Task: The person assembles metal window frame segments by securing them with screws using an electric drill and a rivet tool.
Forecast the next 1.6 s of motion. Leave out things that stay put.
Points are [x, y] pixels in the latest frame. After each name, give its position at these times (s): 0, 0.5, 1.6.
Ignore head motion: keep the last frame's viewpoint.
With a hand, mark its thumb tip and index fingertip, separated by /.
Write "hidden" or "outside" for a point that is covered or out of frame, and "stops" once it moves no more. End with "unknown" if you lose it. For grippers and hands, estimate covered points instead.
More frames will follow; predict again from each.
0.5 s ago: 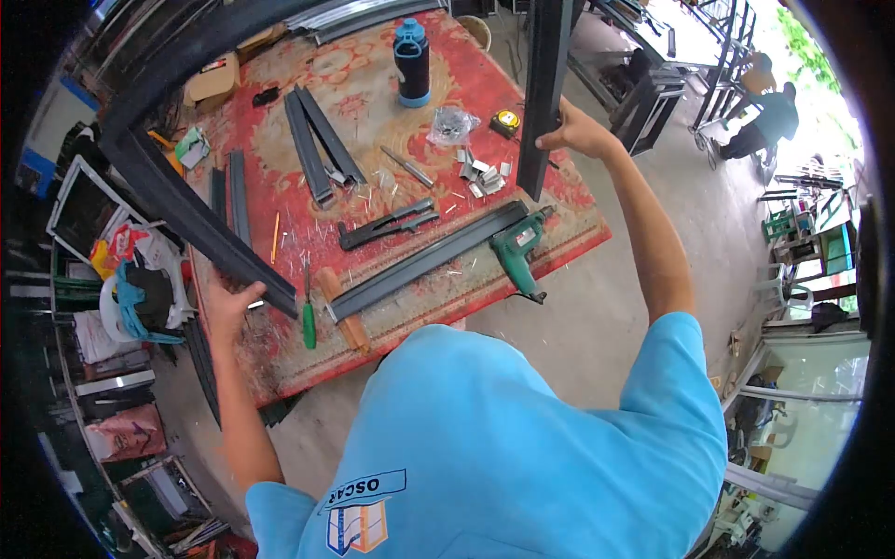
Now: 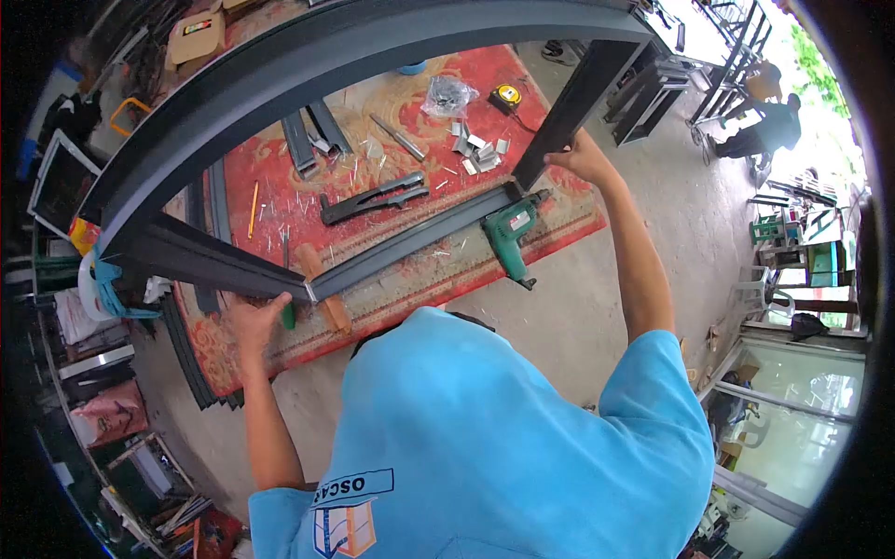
dark gray three-sided metal window frame: [350, 49] [348, 121] [323, 102]
left hand: [286, 295]/[256, 272] [297, 306]/[279, 295] [291, 303]/[265, 277]
right hand: [545, 160]/[546, 120] [546, 172]/[547, 157] [551, 165]/[552, 156]

